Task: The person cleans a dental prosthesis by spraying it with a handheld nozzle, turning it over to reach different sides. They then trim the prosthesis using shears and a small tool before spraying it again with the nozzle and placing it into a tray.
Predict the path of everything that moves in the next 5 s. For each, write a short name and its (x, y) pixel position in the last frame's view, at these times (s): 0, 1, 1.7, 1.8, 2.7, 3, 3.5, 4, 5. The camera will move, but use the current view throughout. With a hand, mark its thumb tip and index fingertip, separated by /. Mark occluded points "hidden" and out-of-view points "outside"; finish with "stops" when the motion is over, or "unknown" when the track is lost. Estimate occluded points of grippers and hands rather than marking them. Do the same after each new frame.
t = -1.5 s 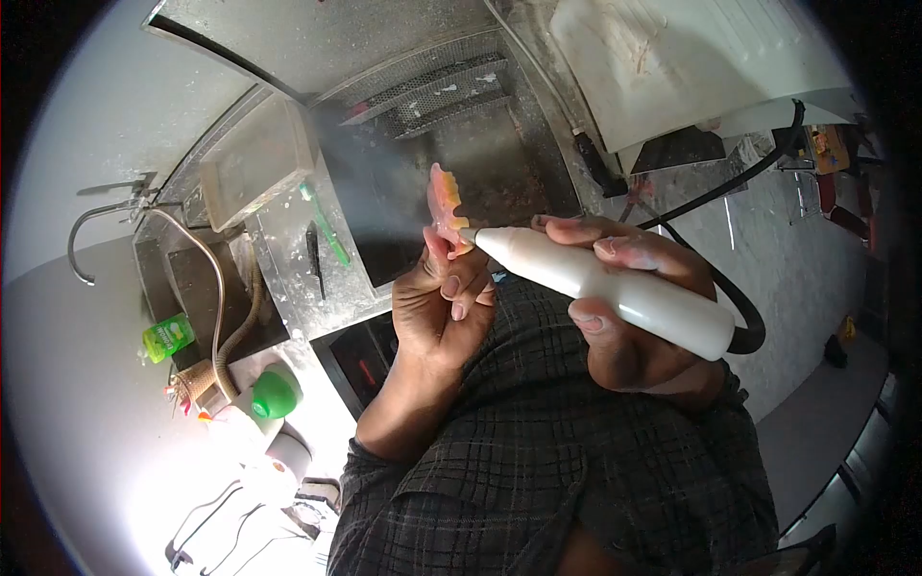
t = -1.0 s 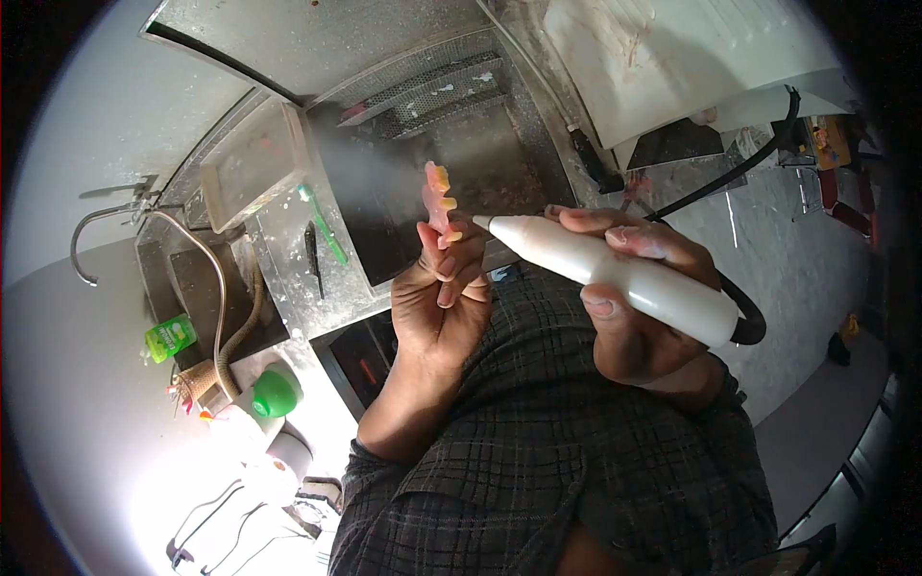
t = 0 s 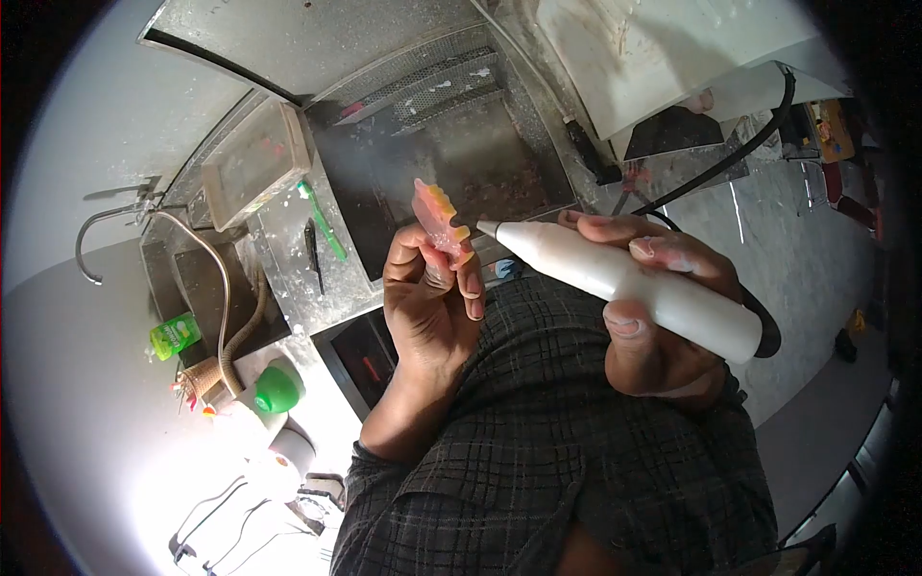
pink partial denture: (441, 222) (424, 217) (436, 198) (435, 198) (406, 209) (433, 197) (432, 198) (434, 185) (395, 188)
white steam nozzle with black hose: (627, 285) (580, 258) (567, 229) (564, 227) (561, 236) (567, 241) (563, 230) (556, 203) (553, 219)
left hand: (444, 252)/(437, 246) (415, 249)/(423, 235) (445, 236)/(433, 224) (443, 235)/(430, 226) (390, 229)/(400, 227) (431, 237)/(424, 231) (459, 221)/(446, 221) (442, 220)/(432, 221) (404, 232)/(404, 210)
right hand: (592, 311)/(644, 235) (544, 285)/(584, 197) (542, 231)/(562, 174) (540, 232)/(559, 176) (528, 246)/(555, 181) (541, 243)/(554, 191) (526, 235)/(552, 181) (526, 214)/(550, 160) (531, 232)/(555, 167)

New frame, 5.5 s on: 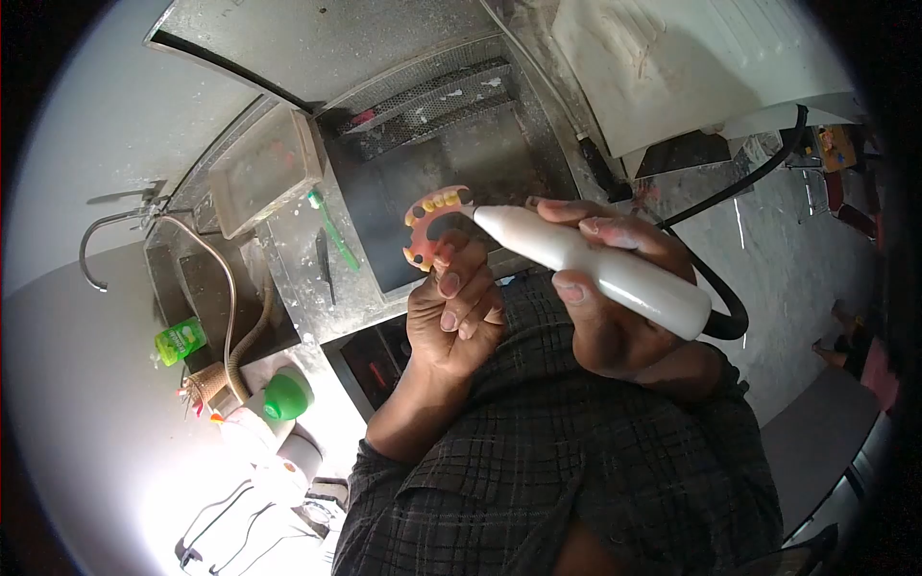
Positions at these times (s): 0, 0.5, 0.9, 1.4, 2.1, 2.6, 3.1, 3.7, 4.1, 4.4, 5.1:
pink partial denture: (426, 222) (432, 227) (436, 238) (454, 243) (479, 248) (489, 242) (467, 231) (484, 235) (503, 247) (502, 246) (474, 232)
white steam nozzle with black hose: (592, 268) (610, 279) (616, 293) (604, 316) (681, 255) (686, 254) (679, 252) (655, 266) (635, 291) (633, 284) (676, 260)
left hand: (436, 263)/(439, 249) (443, 271)/(446, 255) (446, 285)/(447, 267) (458, 281)/(465, 268) (462, 254)/(475, 256) (446, 242)/(484, 250) (488, 251)/(473, 230) (474, 260)/(453, 248) (499, 267)/(481, 290) (503, 266)/(492, 300) (469, 272)/(470, 251)
right hand: (572, 270)/(602, 214) (574, 289)/(619, 229) (586, 298)/(630, 246) (585, 319)/(619, 270) (682, 256)/(711, 211) (686, 255)/(711, 213) (674, 252)/(703, 210) (644, 265)/(676, 227) (605, 289)/(645, 248) (603, 282)/(640, 244) (650, 268)/(688, 234)

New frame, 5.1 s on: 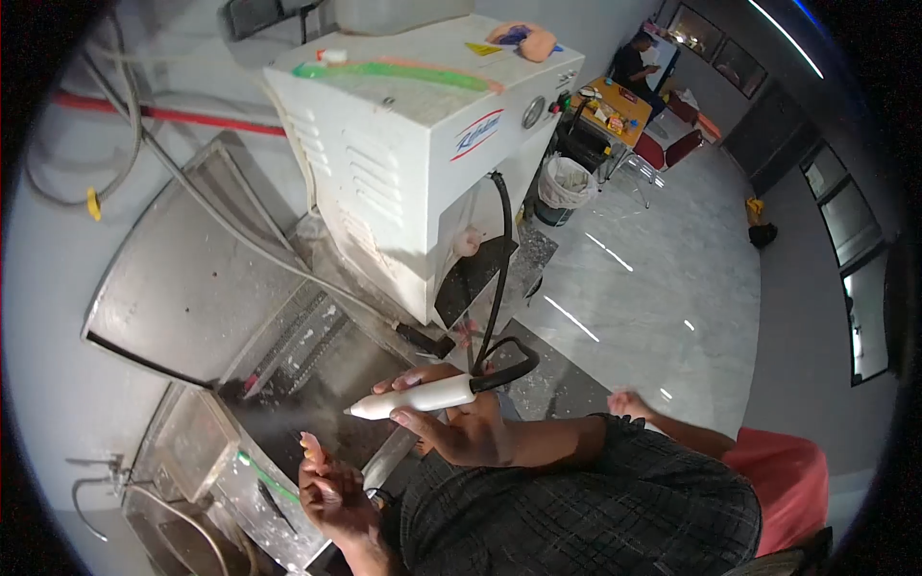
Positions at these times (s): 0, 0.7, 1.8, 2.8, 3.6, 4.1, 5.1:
pink partial denture: (311, 446) (310, 449) (292, 476) (290, 468) (297, 465) (312, 457) (300, 462)
white steam nozzle with black hose: (412, 399) (408, 396) (377, 443) (344, 442) (351, 447) (354, 444) (362, 443)
left hand: (317, 470)/(318, 458) (295, 476)/(306, 445) (301, 499)/(305, 480) (299, 496)/(303, 470) (302, 491)/(309, 464) (318, 482)/(324, 457) (306, 485)/(317, 467)
right hand: (403, 414)/(403, 381) (406, 395)/(398, 370) (373, 447)/(366, 412) (342, 447)/(334, 419) (350, 452)/(342, 421) (350, 449)/(344, 423) (359, 445)/(351, 418)

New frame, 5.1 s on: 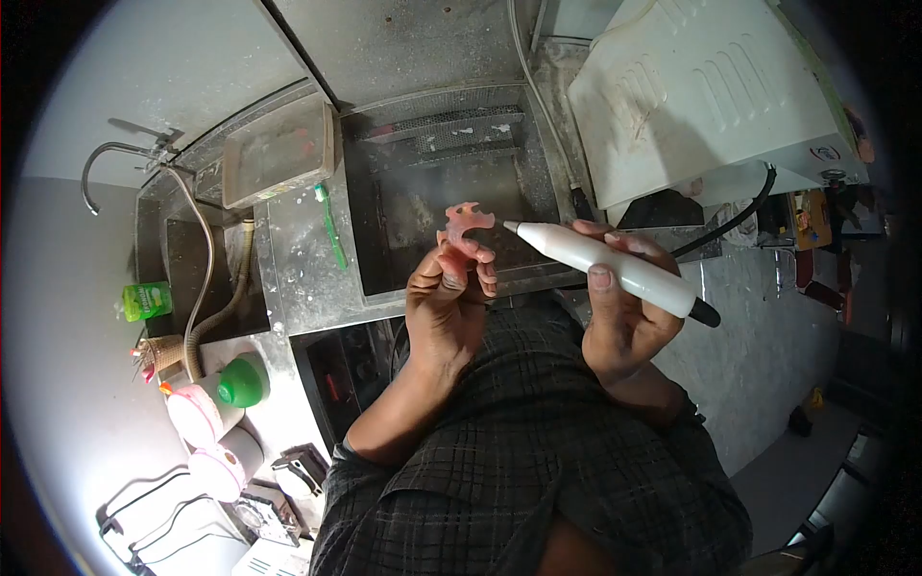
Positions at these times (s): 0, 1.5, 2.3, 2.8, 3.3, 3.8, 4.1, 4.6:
pink partial denture: (460, 229) (455, 228) (461, 231) (462, 232) (478, 243) (473, 236) stops
white steam nozzle with black hose: (605, 265) (610, 261) (605, 263) (604, 265) (599, 279) (596, 288) (587, 287) (583, 282)
left hand: (445, 259)/(471, 248) (436, 257)/(462, 250) (444, 270)/(471, 247) (440, 268)/(470, 249) (452, 269)/(484, 256) (456, 269)/(482, 251) (463, 270)/(480, 247) (472, 263)/(471, 245)
right hand: (596, 265)/(621, 233) (604, 267)/(637, 229) (594, 267)/(624, 232) (593, 264)/(621, 234) (588, 277)/(619, 245) (582, 289)/(611, 255) (574, 285)/(602, 252) (567, 283)/(596, 248)

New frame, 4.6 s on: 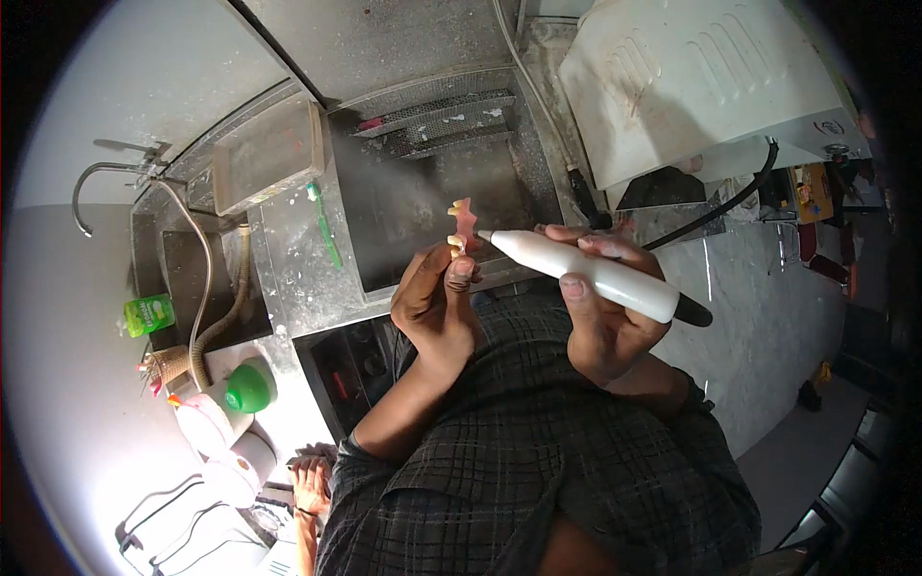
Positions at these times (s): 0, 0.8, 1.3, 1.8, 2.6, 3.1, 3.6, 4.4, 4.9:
pink partial denture: (464, 228) (472, 227) (462, 254) (455, 234) (472, 191) (486, 189) stops
white steam nozzle with black hose: (583, 272) (609, 261) (646, 242) (650, 240) (663, 214) (633, 209) (623, 214) (609, 212) (607, 217)
left hand: (466, 256)/(465, 237) (442, 253)/(473, 247) (414, 235)/(460, 244) (455, 232)/(469, 219) (497, 219)/(497, 205) (513, 222)/(508, 202) (518, 226)/(510, 206) (518, 229)/(510, 205) (520, 234)/(510, 214)
right hand: (566, 274)/(595, 236) (590, 267)/(622, 231) (656, 242)/(663, 214) (652, 238)/(659, 211) (661, 215)/(681, 183) (626, 213)/(649, 179) (610, 220)/(634, 182) (601, 215)/(616, 176) (597, 219)/(614, 182)

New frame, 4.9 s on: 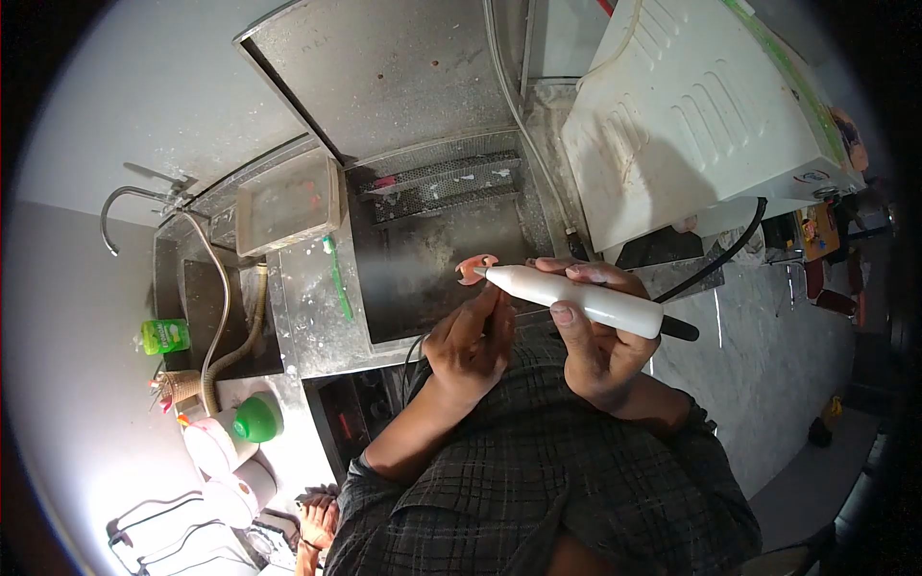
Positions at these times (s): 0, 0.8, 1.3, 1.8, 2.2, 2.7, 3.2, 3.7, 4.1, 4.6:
pink partial denture: (477, 268) (481, 274) (481, 276) (483, 292) (477, 300) (464, 296) (464, 297) (464, 296) (438, 301) (436, 318)
white steam nozzle with black hose: (572, 298) (580, 315) (580, 316) (574, 327) (558, 326) (540, 326) (552, 320) (550, 331) (562, 352) (568, 351)
left hand: (505, 306)/(495, 289) (492, 297)/(489, 285) (491, 294)/(488, 286) (487, 307)/(487, 290) (484, 319)/(483, 308) (488, 329)/(496, 321) (479, 327)/(485, 318) (466, 321)/(479, 315) (431, 332)/(443, 323) (437, 352)/(439, 353)
right hand: (562, 300)/(580, 266) (564, 320)/(584, 284) (563, 322)/(585, 284) (551, 330)/(576, 293) unknown

